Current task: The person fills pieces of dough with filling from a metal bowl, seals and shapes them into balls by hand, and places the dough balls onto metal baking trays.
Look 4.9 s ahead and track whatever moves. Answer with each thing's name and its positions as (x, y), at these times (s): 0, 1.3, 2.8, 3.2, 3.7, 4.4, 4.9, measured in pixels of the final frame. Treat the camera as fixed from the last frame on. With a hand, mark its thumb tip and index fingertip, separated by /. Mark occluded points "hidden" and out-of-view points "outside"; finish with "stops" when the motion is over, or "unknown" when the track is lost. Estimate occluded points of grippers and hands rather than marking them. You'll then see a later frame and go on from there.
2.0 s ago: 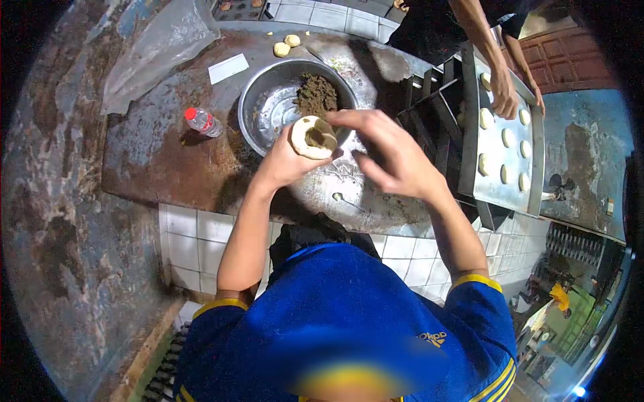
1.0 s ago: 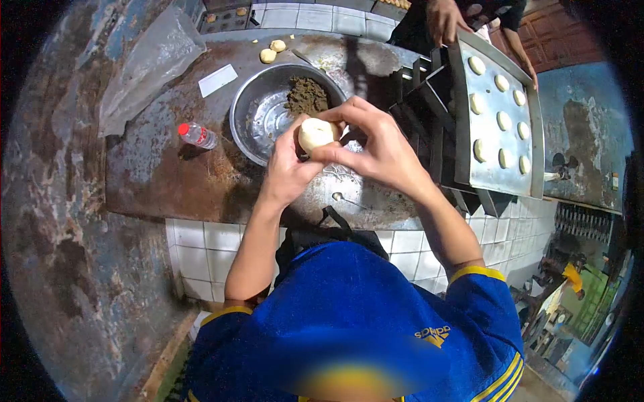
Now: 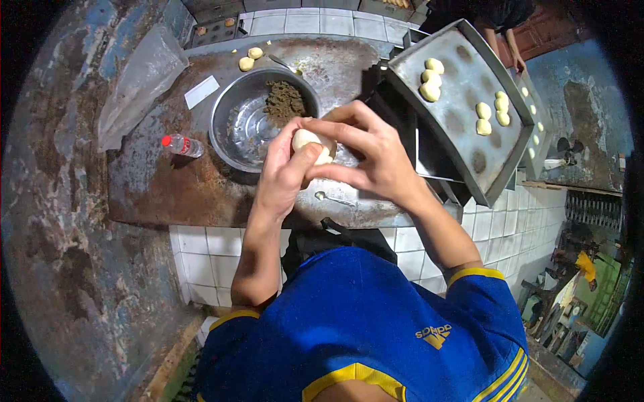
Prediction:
pale dough ball: (313, 146) (506, 169) (479, 162) stops
pale dough ball: (484, 127) (484, 127) (462, 123) (300, 173) (225, 216) (221, 195) (256, 162)
left hand: (317, 141)/(316, 124) (517, 179)/(517, 147) (464, 97)/(465, 120) (318, 155)/(308, 149) (230, 203)/(230, 208) (231, 183)/(223, 188) (287, 162)/(269, 145)
right hand: (319, 166)/(311, 118) (520, 185)/(521, 161) (465, 116)/(464, 115) (290, 152)/(284, 145) (270, 109)/(261, 106) (236, 114)/(232, 106) (249, 157)/(234, 128)

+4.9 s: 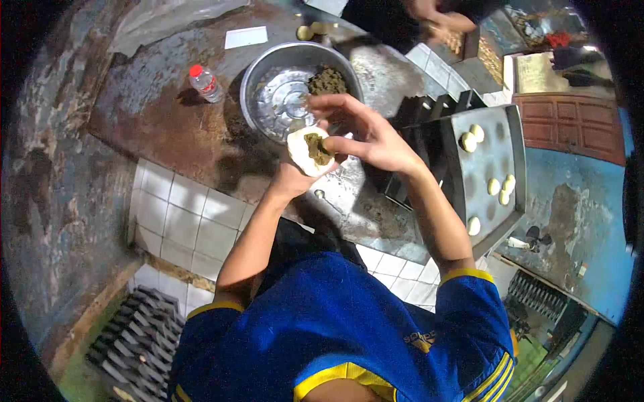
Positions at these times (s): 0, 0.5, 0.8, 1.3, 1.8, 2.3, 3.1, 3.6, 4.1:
pale dough ball: (311, 150) (426, 230) (460, 252) (486, 269) (501, 260) (511, 287) (472, 188) stops
pale dough ball: (493, 186) (493, 186) (493, 186) (493, 186) (493, 186) (493, 186) (493, 186) (494, 185) (481, 193)
left hand: (339, 163)/(326, 137) (434, 251)/(439, 214) (466, 278)/(472, 248) (495, 271)/(494, 259) (519, 277)/(522, 263) (525, 310)/(541, 289) (471, 219)/(489, 182) (472, 220)/(490, 181) (502, 190)/(494, 197)
right hand: (325, 149)/(315, 106) (439, 275)/(456, 226) (476, 278)/(485, 257) (489, 291)/(517, 268) (507, 279)/(508, 265) (514, 298)/(523, 280) (474, 203)/(483, 182) (498, 197)/(502, 181) (495, 215)/(498, 204)

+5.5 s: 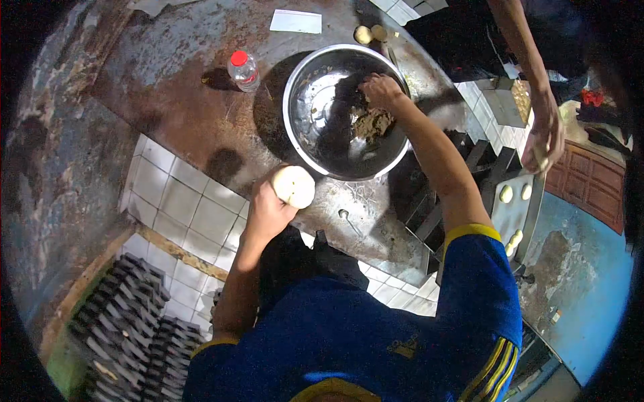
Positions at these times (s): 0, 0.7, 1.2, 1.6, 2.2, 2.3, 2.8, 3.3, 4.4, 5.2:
pale dough ball: (293, 187) (296, 174) (367, 199) (441, 259) (496, 299) (497, 295) (509, 303) (513, 321) hidden (507, 227)
pale dough ball: (506, 194) (506, 194) (506, 194) (506, 194) (506, 194) (506, 194) (506, 194) (506, 194) (506, 194) (480, 225)
left hand: (303, 194)/(297, 178) (310, 182)/(305, 167) (379, 224)/(383, 200) (443, 289)/(455, 258) (504, 314)/(504, 299) (505, 314)/(507, 298) (518, 322)/(523, 311) (521, 344)/(532, 332) (501, 269)/(514, 259) (506, 246)/(503, 239)
right hand: (367, 102)/(367, 88) (372, 103)/(368, 82) (402, 224)/(395, 177) (464, 286)/(467, 269) (507, 316)/(514, 305) (504, 324)/(517, 309) (510, 319)/(513, 307) (511, 340)/(519, 331) (499, 229)/(515, 215) (505, 261)/(504, 249)

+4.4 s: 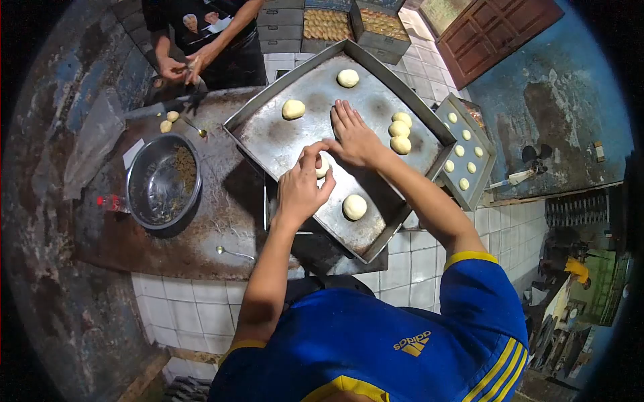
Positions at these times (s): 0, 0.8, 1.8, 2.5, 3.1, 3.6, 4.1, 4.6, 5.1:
pale dough ball: (293, 110) (243, 167) (152, 245) (160, 248) (187, 235) (170, 226) (184, 225) (233, 224) (321, 216)
round metal bowl: (163, 181) (163, 181) (164, 182) (190, 183) stops
left hand: (328, 174)/(320, 146) (195, 162)/(222, 156) (138, 242)/(131, 232) (153, 243)/(151, 236) (181, 234)/(181, 234) (161, 230)/(158, 222) (172, 240)/(170, 218) (224, 250)/(228, 230) (326, 241)/(313, 210)
right hand: (328, 140)/(335, 109) (226, 170)/(226, 162) (189, 179)/(202, 175) (170, 241)/(176, 246) (220, 196)/(223, 183) (165, 197)/(169, 186) (147, 245)/(132, 205) (217, 270)/(212, 212) (347, 227)/(327, 215)

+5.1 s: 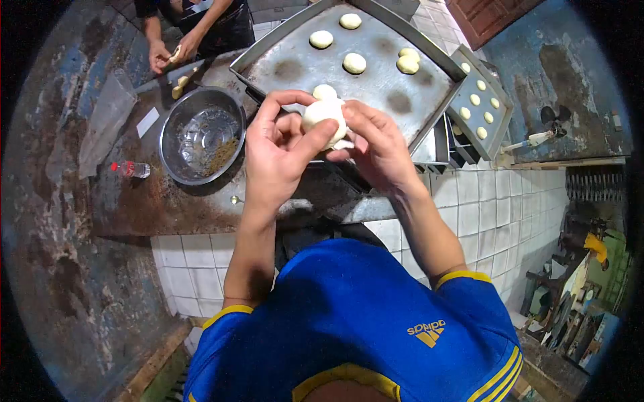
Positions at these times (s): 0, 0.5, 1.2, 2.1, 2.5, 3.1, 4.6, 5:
pale dough ball: (324, 123) (380, 132) (397, 104) (396, 96) stops
pale dough ball: (408, 64) (408, 64) (408, 64) (404, 62) (363, 85) (192, 174) (169, 173) (182, 164)
left hand: (322, 119)/(309, 97) (434, 154)/(426, 115) (406, 116)/(392, 76) (370, 112)/(360, 92) (337, 66)/(345, 68) (189, 169)/(187, 152) (170, 177)/(165, 161) (185, 182)/(186, 157)
right hand: (345, 111)/(325, 105) (402, 147)/(393, 117) (395, 108)/(396, 85) (409, 68)/(410, 66) (369, 83)/(363, 78) (153, 152)/(166, 156) (150, 177)/(153, 157) (165, 174)/(162, 152)

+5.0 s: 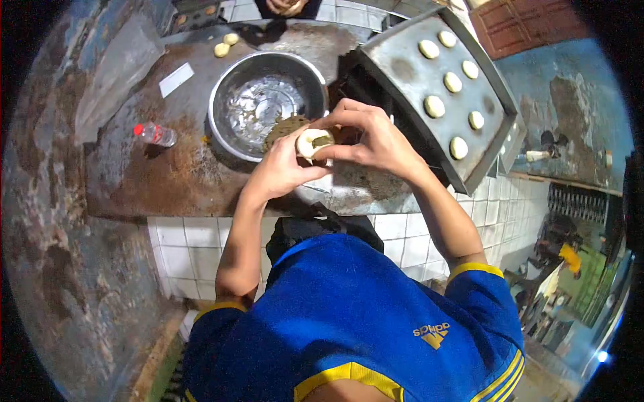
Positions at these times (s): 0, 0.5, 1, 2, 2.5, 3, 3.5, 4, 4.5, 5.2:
pale dough ball: (314, 145) (463, 204) (533, 199) (539, 182) (508, 171) (496, 149) (483, 103) stops
left hand: (327, 170)/(324, 138) (453, 182)/(448, 169) (538, 195)/(534, 180) (533, 179)/(533, 152) (503, 175)/(497, 142) (485, 169)/(485, 132) (477, 163)/(478, 130) (479, 167)/(483, 142) (423, 184)/(416, 174) (450, 186)/(439, 163)
right hand: (325, 158)/(319, 128) (465, 217)/(476, 181) (523, 203)/(519, 186) (524, 199)/(521, 190) (513, 188)/(518, 167) (506, 158)/(503, 140) (481, 105)/(489, 90) (500, 96)/(496, 85) (502, 178)/(509, 168) (493, 204)/(491, 184)

